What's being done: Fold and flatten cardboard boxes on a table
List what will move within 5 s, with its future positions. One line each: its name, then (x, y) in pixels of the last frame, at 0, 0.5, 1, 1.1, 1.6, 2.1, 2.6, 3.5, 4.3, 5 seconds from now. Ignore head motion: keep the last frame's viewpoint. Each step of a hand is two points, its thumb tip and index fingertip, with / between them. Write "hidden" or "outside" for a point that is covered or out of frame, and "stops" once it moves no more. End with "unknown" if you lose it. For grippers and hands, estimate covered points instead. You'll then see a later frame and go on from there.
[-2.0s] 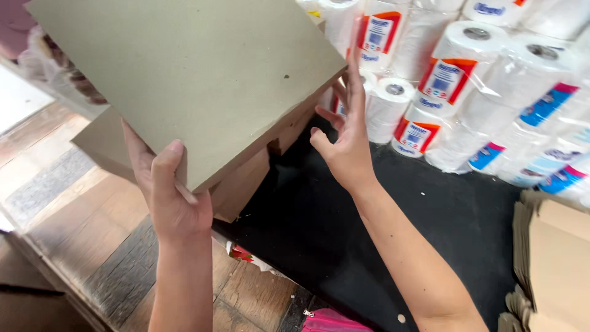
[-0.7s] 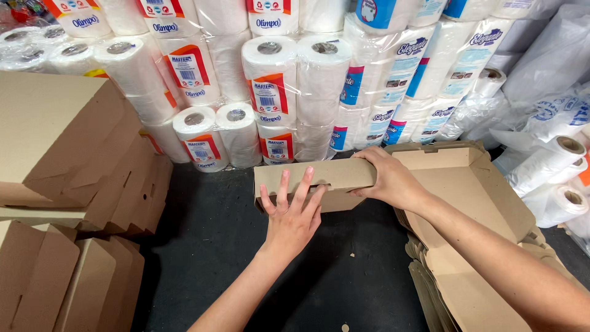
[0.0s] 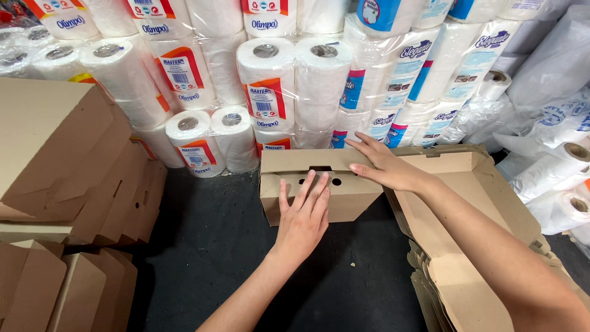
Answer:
left hand: (325, 210)/(329, 189) (335, 216)/(330, 206) (336, 223)/(342, 198) (336, 225)/(342, 197) (336, 228)/(350, 203) (347, 237)/(354, 207) (344, 238)/(351, 206) (344, 230)/(349, 198) (331, 225)/(334, 189) (270, 200)/(272, 208)
right hand: (350, 165)/(346, 144) (363, 176)/(355, 164) (364, 190)/(359, 181) (362, 194)/(357, 180) (366, 198)/(366, 184) (363, 208)/(364, 195) (363, 204)/(368, 191) (376, 232)/(375, 198) (372, 223)/(387, 197) (374, 224)/(384, 201)

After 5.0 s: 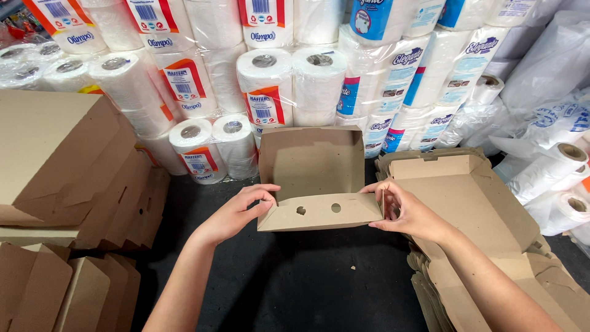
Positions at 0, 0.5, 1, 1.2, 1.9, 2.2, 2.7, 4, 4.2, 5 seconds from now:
brown cardboard box: (315, 183) (316, 182) (317, 183) (316, 184) (343, 200) (358, 200) (350, 206) (334, 211) stops
left hand: (269, 201)/(271, 209) (253, 190)/(262, 196) (288, 212)/(292, 193) (289, 217)/(292, 204) (279, 250)/(274, 253) (273, 243)/(273, 244) (331, 273)/(329, 249) (305, 220)/(295, 224) (306, 220)/(294, 223) (292, 216)/(287, 221)
right hand: (371, 225)/(380, 202) (373, 224)/(380, 201) (371, 224)/(369, 187) (366, 172)/(379, 156) (406, 164)/(403, 160) (432, 191)/(432, 184) (396, 210)/(408, 203) (345, 243)/(344, 244) (344, 242)/(344, 253) (353, 241)/(356, 248)

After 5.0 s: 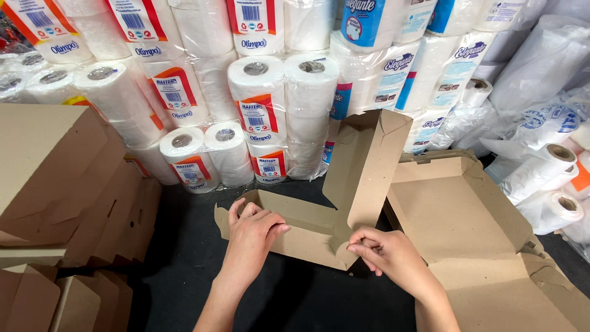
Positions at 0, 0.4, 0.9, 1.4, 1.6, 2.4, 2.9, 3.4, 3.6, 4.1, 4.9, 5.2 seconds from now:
brown cardboard box: (334, 221) (336, 226) (328, 231) (279, 227) (274, 227) (264, 228) (257, 232) stops
left hand: (289, 226)/(285, 231) (296, 232)/(294, 234) (282, 258)/(274, 265) (229, 274)/(225, 282) (255, 274)/(252, 269) (315, 243)/(316, 244) (323, 243)/(325, 245) (327, 242)/(327, 247) (328, 242)/(327, 249) (331, 243)/(327, 250) (332, 244)/(327, 251) (333, 239)/(329, 245)
right hand: (352, 249)/(356, 256) (377, 183)/(398, 164) (443, 192)/(456, 170) (377, 226)/(387, 206) (361, 230)/(371, 211) (349, 229)/(346, 227) (341, 236)/(344, 241) (339, 238)/(341, 246) (338, 242)/(340, 246) (340, 241)/(345, 246) (347, 245)/(355, 252) (352, 244)/(357, 245)

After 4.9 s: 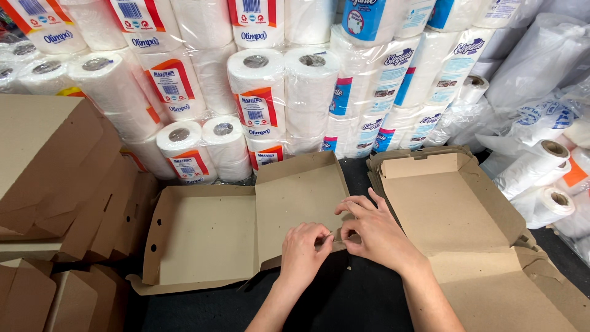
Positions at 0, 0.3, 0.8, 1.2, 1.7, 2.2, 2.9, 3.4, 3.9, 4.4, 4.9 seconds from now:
brown cardboard box: (256, 226) (258, 225) (270, 230) (285, 228) (272, 216) (245, 200) (264, 205) (271, 226) (277, 216) (281, 210) (304, 210)
left hand: (330, 238)/(326, 244) (332, 233)/(328, 239) (330, 210)/(331, 205) (305, 166)/(305, 164) (266, 140)/(268, 139) (140, 130)/(186, 129) (128, 296)/(189, 240) (269, 273)/(262, 260) (286, 249)/(286, 256) (288, 249)/(293, 255) (286, 256)/(281, 236)
right hand: (346, 239)/(354, 245) (351, 237)/(356, 238) (375, 228)/(373, 198) (387, 232)/(383, 198) (422, 205)/(441, 179) (382, 211)/(391, 187) (292, 298)/(287, 251) (322, 259)/(322, 263) (335, 240)/(331, 241) (340, 224)/(335, 230) (380, 218)/(368, 224)

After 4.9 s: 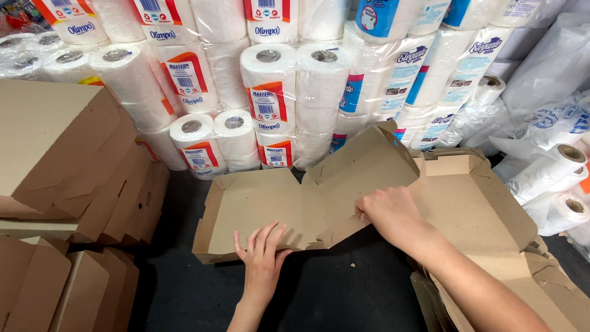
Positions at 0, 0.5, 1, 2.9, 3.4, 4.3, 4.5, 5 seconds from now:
brown cardboard box: (309, 205) (333, 197) (329, 199) (281, 236) (277, 243) (374, 259) (430, 258) (500, 268)
left hand: (289, 250)/(286, 229) (302, 238)/(301, 239) (250, 241)/(251, 239) unknown
right hand: (385, 217)/(373, 222) (325, 249)/(320, 244) (316, 236)/(310, 240) (383, 240)/(384, 233) (376, 251)/(384, 236) outside outside outside

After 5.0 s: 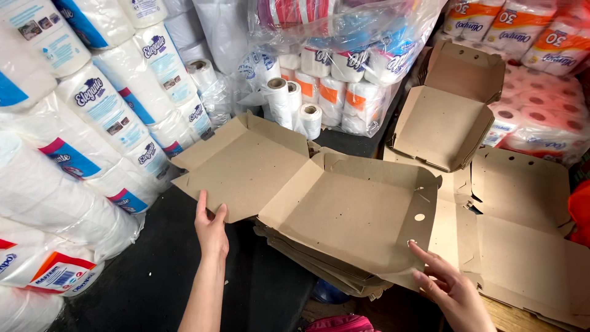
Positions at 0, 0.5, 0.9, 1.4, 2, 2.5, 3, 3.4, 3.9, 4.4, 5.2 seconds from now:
brown cardboard box: outside outside outside outside outside outside outside outside hidden hidden (162, 304)
left hand: (224, 205)/(203, 193) (239, 210)/(216, 209) (237, 216)/(225, 211) (237, 205)/(230, 202) (238, 213)/(220, 210) (235, 210)/(216, 209) (219, 306)/(220, 297) outside outside outside outside
right hand: (415, 274)/(410, 244) (388, 274)/(392, 236) (386, 263)/(388, 232) (385, 270)/(386, 240) (390, 275)/(392, 244) (386, 262)/(399, 234) (267, 331)/(249, 324) outside unknown

